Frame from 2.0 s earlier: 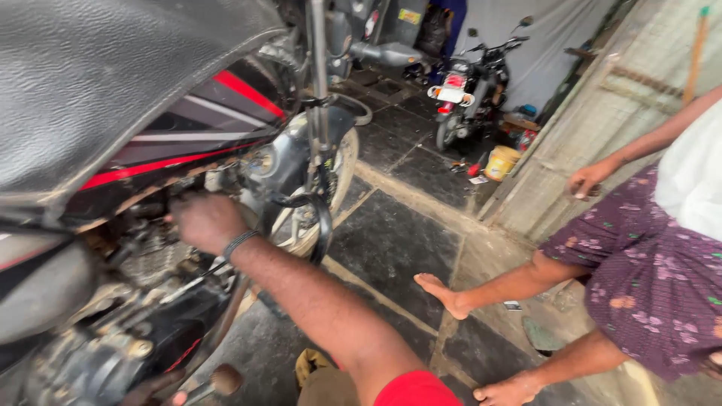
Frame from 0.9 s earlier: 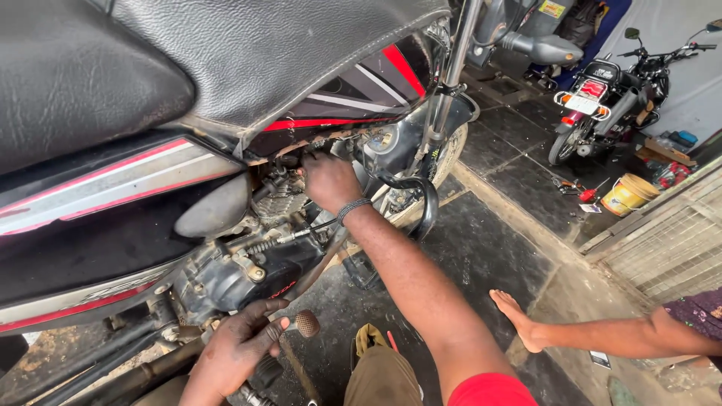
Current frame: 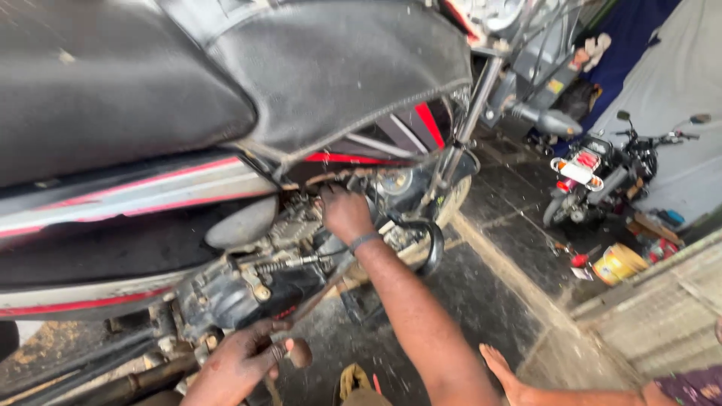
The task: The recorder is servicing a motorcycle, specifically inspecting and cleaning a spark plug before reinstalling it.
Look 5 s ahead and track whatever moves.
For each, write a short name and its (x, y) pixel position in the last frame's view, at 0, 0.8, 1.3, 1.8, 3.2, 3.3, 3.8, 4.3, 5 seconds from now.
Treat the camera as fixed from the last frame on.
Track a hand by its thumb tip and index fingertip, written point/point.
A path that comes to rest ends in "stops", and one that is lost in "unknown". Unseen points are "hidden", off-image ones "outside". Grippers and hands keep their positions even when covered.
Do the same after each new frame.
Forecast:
left hand: (291, 341)/(288, 330) (291, 339)/(285, 330) (291, 339)/(285, 329) (290, 341)/(286, 330) (275, 348)/(280, 330) (286, 346)/(285, 331) stops
right hand: (319, 202)/(325, 196) (317, 203)/(325, 197) (320, 202)/(325, 194) (323, 211)/(340, 187) (318, 201)/(325, 197) (320, 201)/(323, 193) (325, 202)/(327, 198) (323, 206)/(327, 195) (331, 225)/(350, 194)

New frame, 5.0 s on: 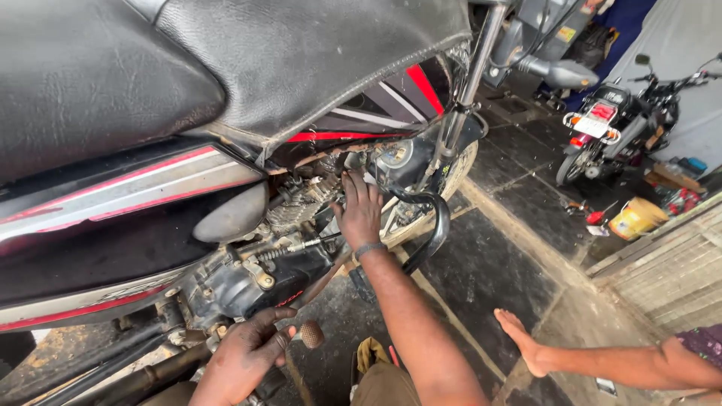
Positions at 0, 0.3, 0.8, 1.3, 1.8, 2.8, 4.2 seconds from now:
left hand: (292, 332)/(290, 318) (290, 332)/(289, 319) (290, 327)/(289, 313) (293, 327)/(292, 313) (292, 328)/(292, 314) (287, 332)/(288, 314) (315, 390)/(301, 375)
right hand: (330, 206)/(346, 173) (331, 205)/(343, 177) (320, 185)/(319, 173) (322, 180)/(322, 176) (317, 183)/(320, 175) (313, 185)/(317, 179) unknown

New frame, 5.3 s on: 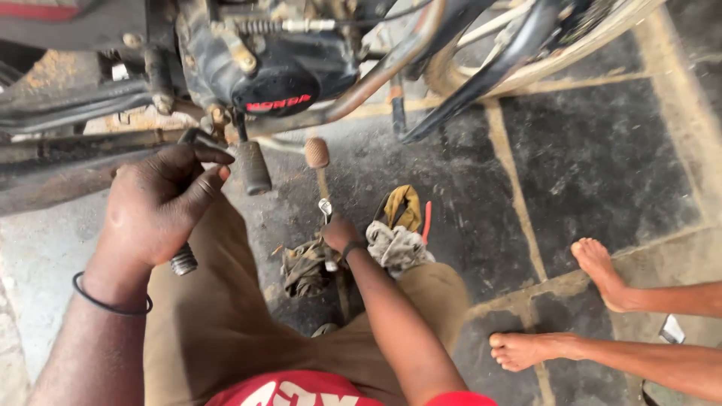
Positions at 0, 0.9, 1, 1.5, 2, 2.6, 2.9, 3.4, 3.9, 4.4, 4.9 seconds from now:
silver ring spanner: (328, 233) (365, 46) outside outside outside (301, 5) outside outside (280, 15) outside (339, 12)
left hand: (221, 176)/(214, 169) (212, 188)/(216, 170) (208, 191)/(212, 176) (191, 197)/(203, 176) (185, 203)/(194, 181) (190, 209)/(200, 186) (196, 212)/(203, 191) (183, 211)/(193, 188) (203, 213)/(209, 194) stops
right hand: (326, 226)/(329, 222) (382, 28)/(373, 42) outside outside outside outside outside outside outside outside outside

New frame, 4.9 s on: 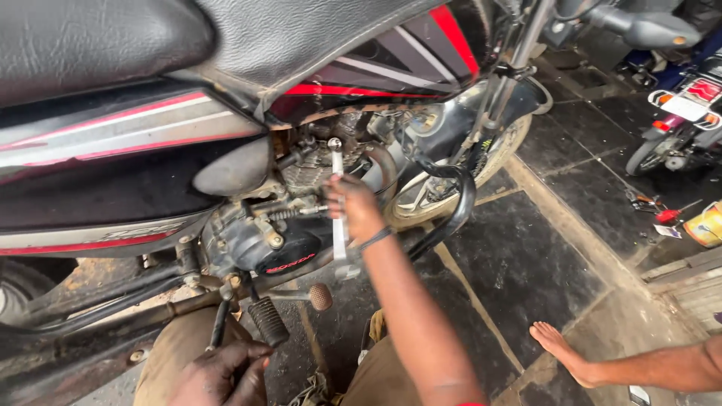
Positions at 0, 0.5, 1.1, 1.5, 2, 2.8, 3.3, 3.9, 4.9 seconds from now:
silver ring spanner: (338, 205) (340, 197) (347, 163) (315, 198) (354, 178) (334, 200) (341, 164) (342, 199) (348, 175)
right hand: (333, 175)/(327, 181) (333, 166)/(328, 175) (343, 155)/(344, 172) (332, 166)/(313, 173) (341, 158)/(340, 171) (332, 167)/(323, 183) (343, 159)/(340, 175) (341, 169)/(331, 181) (340, 158)/(336, 175)

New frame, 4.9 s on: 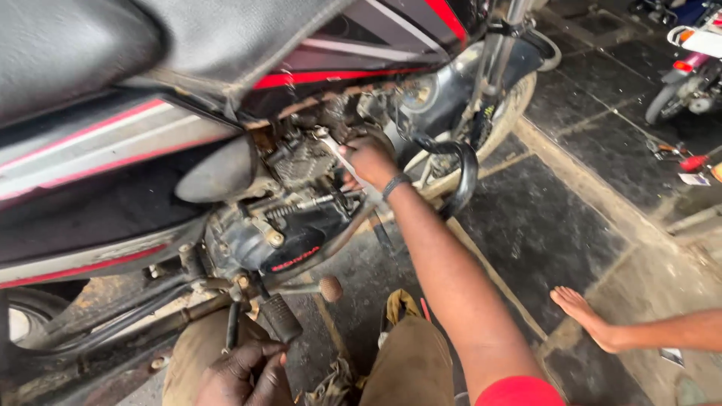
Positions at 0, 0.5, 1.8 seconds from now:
silver ring spanner: (349, 167) (342, 173) (335, 205)
right hand: (339, 151)/(337, 168) (341, 155)/(336, 175) (337, 168)/(327, 182)

